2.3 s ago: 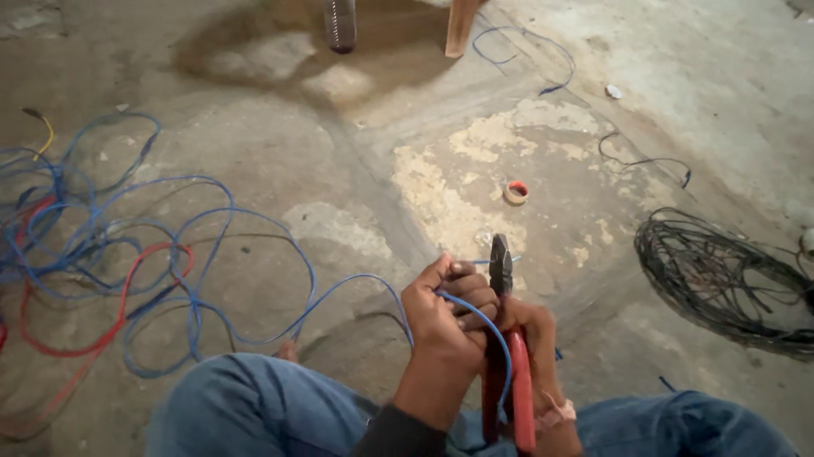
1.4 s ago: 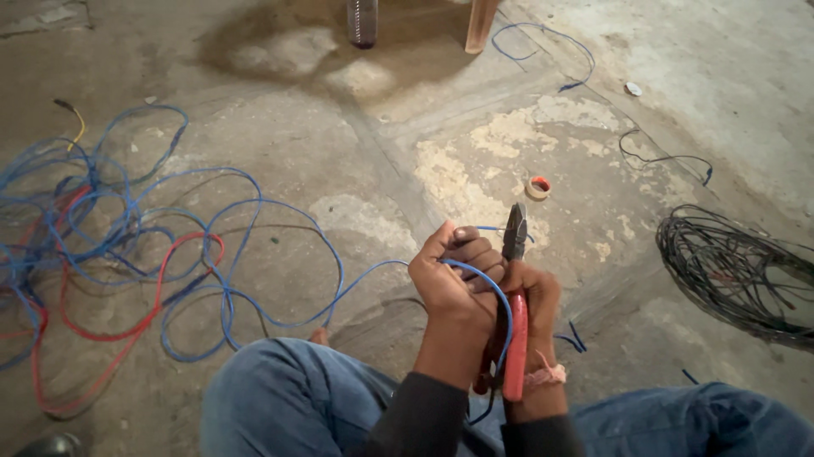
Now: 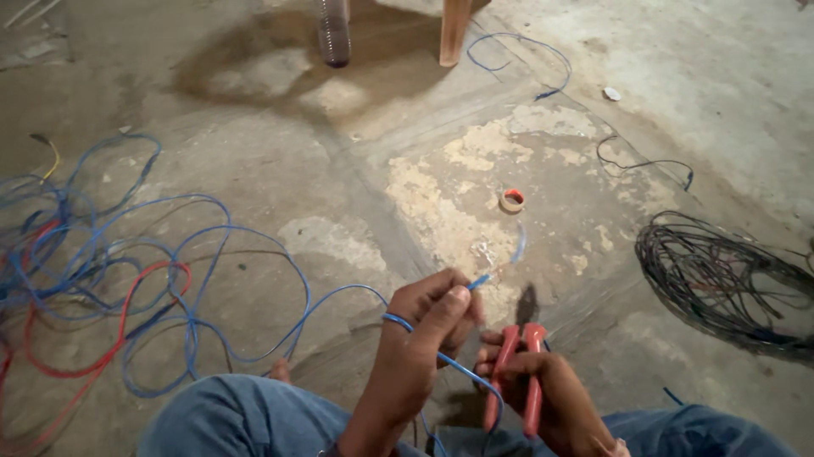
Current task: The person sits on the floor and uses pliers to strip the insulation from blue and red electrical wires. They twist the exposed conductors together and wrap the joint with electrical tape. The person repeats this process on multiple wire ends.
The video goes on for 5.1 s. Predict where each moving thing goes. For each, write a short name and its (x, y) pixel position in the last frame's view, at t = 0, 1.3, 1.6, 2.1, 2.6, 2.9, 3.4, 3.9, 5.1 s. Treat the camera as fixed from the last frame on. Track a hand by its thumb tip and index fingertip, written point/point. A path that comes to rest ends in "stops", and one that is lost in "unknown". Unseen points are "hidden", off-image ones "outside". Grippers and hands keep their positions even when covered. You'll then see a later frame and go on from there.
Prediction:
red-handled pliers: (521, 349) (521, 334) (536, 328) (521, 337) (509, 347) (568, 394) (512, 363) (519, 369) (521, 369)
long blue wire: (435, 354) (400, 337) (418, 376) (380, 395) (426, 336) (456, 363) (451, 374) (428, 339) (481, 370)
left hand: (463, 289)/(472, 318) (445, 317)/(467, 295) outside (364, 294)/(421, 229) (476, 322)/(476, 335) (520, 325)/(513, 368) (456, 306)/(462, 309) (421, 283)/(426, 298) (557, 371)/(562, 370)
right hand: (504, 361)/(484, 333) (510, 373)/(491, 330) (530, 373)/(517, 336) (515, 377)/(497, 334) (521, 391)/(501, 337) (563, 444)/(512, 366) (502, 376)/(493, 366) (509, 342)/(518, 347) (577, 292)/(567, 312)

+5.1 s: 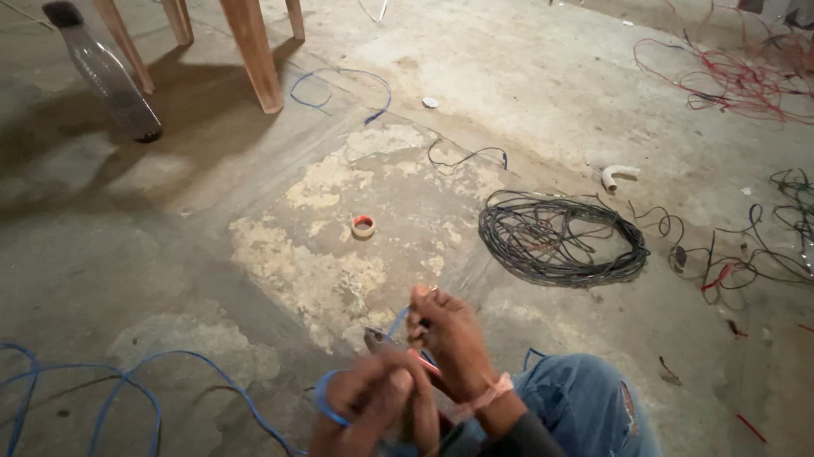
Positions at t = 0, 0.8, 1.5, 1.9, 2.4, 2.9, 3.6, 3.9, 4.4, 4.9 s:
long blue wire: (341, 404) (316, 330) (323, 421) (342, 406) (265, 429) (328, 328) (327, 373) (309, 354) (303, 373) (315, 368)
tangle of blue and red wires: (64, 400) (64, 400) outside outside outside outside stops
left hand: (404, 378)/(409, 375) (205, 362)/(191, 349) outside outside outside (300, 342)/(321, 378) (336, 380)/(345, 367) (324, 356)/(329, 379) (320, 361)/(321, 380) (311, 372)/(309, 375)
right hand: (420, 290)/(417, 311) (453, 271)/(446, 287) (422, 302)/(420, 315) (458, 295)/(459, 308) (348, 347)/(347, 358) (393, 305)/(392, 321) (354, 356)/(352, 363) (355, 345)/(353, 332) (337, 376)/(333, 366) (357, 365)/(352, 378)

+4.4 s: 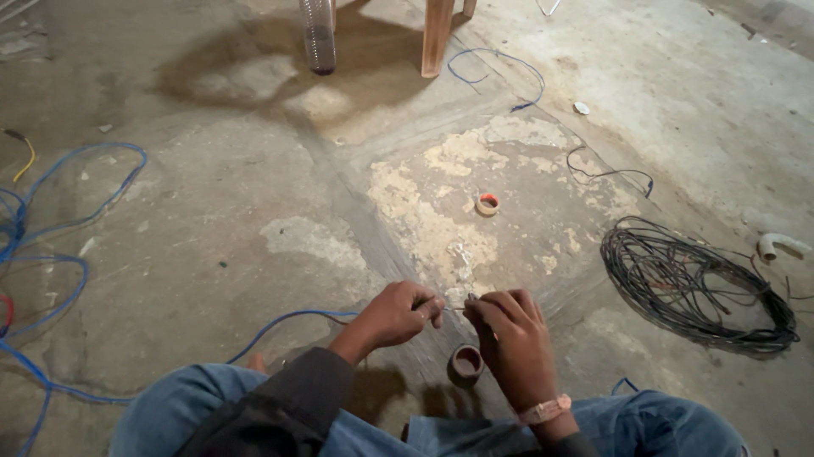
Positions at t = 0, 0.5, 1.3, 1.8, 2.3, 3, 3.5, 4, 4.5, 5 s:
long blue wire: (430, 305) (433, 307) (429, 297) (430, 298) (437, 291) stops
left hand: (442, 302)/(434, 319) (432, 308)/(428, 311) (428, 300)/(426, 303) (427, 298)/(428, 301) (427, 292)/(434, 292) (435, 295)/(441, 295) (433, 286)/(441, 288) (439, 289)/(444, 290) (440, 287)/(439, 287) (437, 293)/(435, 293)
right hand: (468, 316)/(467, 306) (470, 320)/(460, 330) (472, 317)/(466, 330) (470, 316)/(474, 295) (482, 312)/(482, 327) (493, 304)/(492, 306) (485, 305)/(496, 278) (498, 300)/(494, 313) (484, 307)/(490, 295) (499, 306)/(492, 318)

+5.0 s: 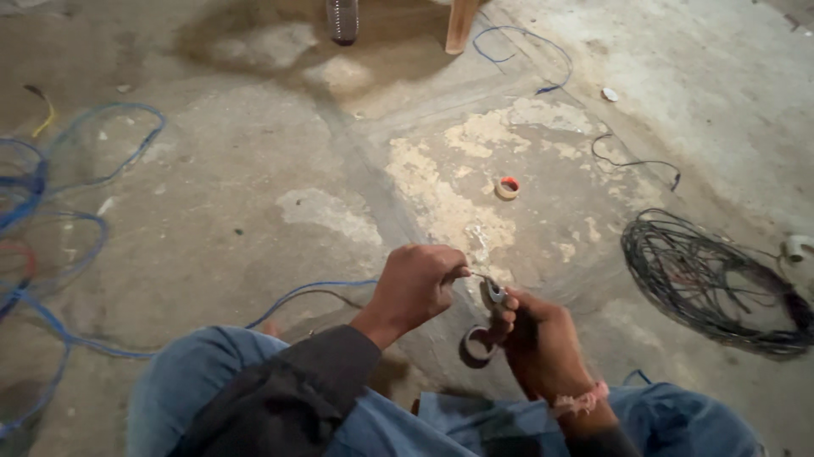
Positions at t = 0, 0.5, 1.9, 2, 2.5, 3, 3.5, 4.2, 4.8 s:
long blue wire: (458, 272) (460, 272) (460, 271) (459, 270) (464, 280) (454, 288) (454, 288) (459, 278) (462, 264)
left hand: (460, 274)/(458, 273) (459, 273)/(460, 273) (459, 272)/(457, 273) (459, 270)/(457, 271) (454, 282)/(462, 282) (457, 296)/(464, 304) (460, 295)/(466, 303) (462, 283)/(466, 292) (450, 267)/(464, 267)
right hand: (521, 291)/(513, 303) (516, 294)/(522, 289) (532, 283)/(518, 294) (516, 285)/(518, 277) (516, 287)/(507, 303) (498, 311)/(501, 283) (504, 294)/(496, 308) (505, 303)/(511, 294) (522, 283)/(499, 289)

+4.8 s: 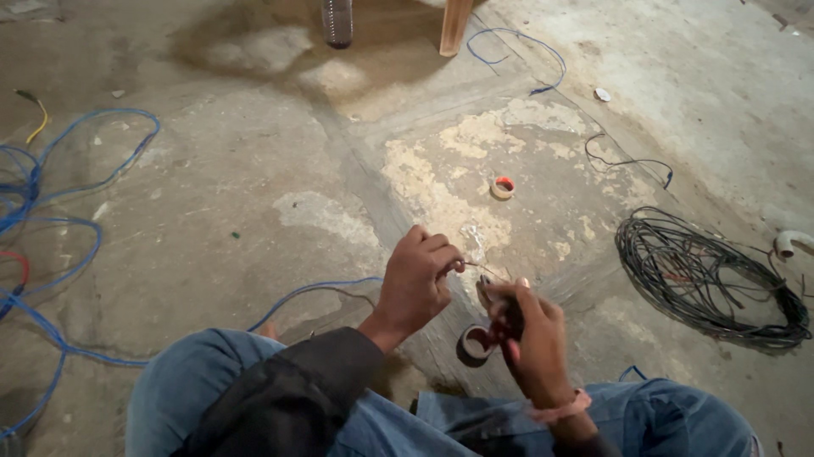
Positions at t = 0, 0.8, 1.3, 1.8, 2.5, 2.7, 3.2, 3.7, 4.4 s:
long blue wire: (458, 264) (462, 268) (467, 279) (469, 274) (502, 314) (490, 296) (485, 284) (484, 292) (487, 294)
left hand: (446, 267)/(459, 267) (445, 272)/(460, 269) (459, 280)/(469, 284) (451, 284)/(471, 272) (506, 309)/(514, 325) (495, 298)/(500, 299) (475, 298)/(480, 289) (479, 294)/(488, 294) (491, 282)/(491, 310)
right hand: (517, 282)/(494, 289) (517, 290)/(514, 305) (510, 286)/(516, 277) (497, 309)/(491, 303) (528, 303)/(534, 287) (531, 278)/(545, 263) (530, 285)/(516, 289) (528, 285)/(534, 274) (531, 291)/(539, 275)

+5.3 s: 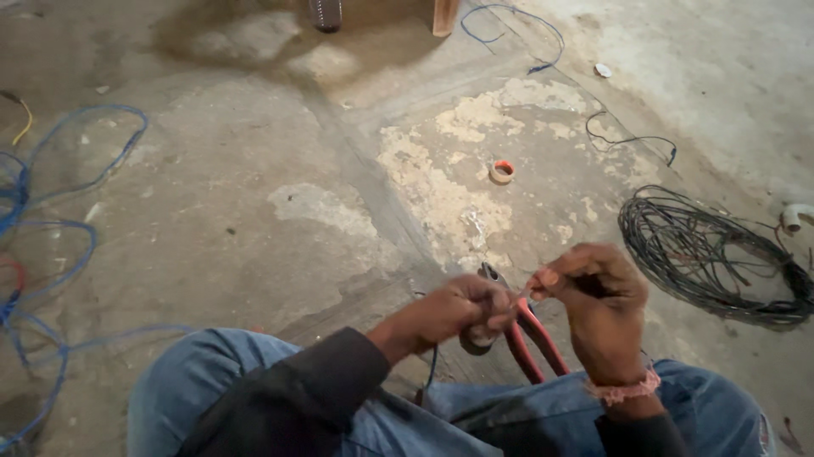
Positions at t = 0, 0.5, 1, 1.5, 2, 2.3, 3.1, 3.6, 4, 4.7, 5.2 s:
long blue wire: (501, 310) (492, 297) (492, 286) (463, 280) (465, 285) (460, 284) (481, 287) (481, 274) (487, 279) (483, 289) (480, 271)
left hand: (508, 321)/(498, 324) (500, 286)/(501, 296) (502, 283)/(501, 277) (481, 260)/(484, 264) (481, 256)/(483, 261) (471, 252)/(475, 256) (493, 275)/(493, 274) (485, 263)/(488, 265) (488, 271)/(492, 274) (501, 283)/(498, 283) (483, 261)/(487, 263)
right hand: (547, 276)/(564, 262) (538, 264)/(520, 269) (513, 274)/(509, 272) (509, 276)/(501, 280) (522, 273)/(513, 273) (508, 286)/(501, 275) (523, 268)/(510, 270) (526, 270)/(509, 273) (518, 270)/(507, 275) stops

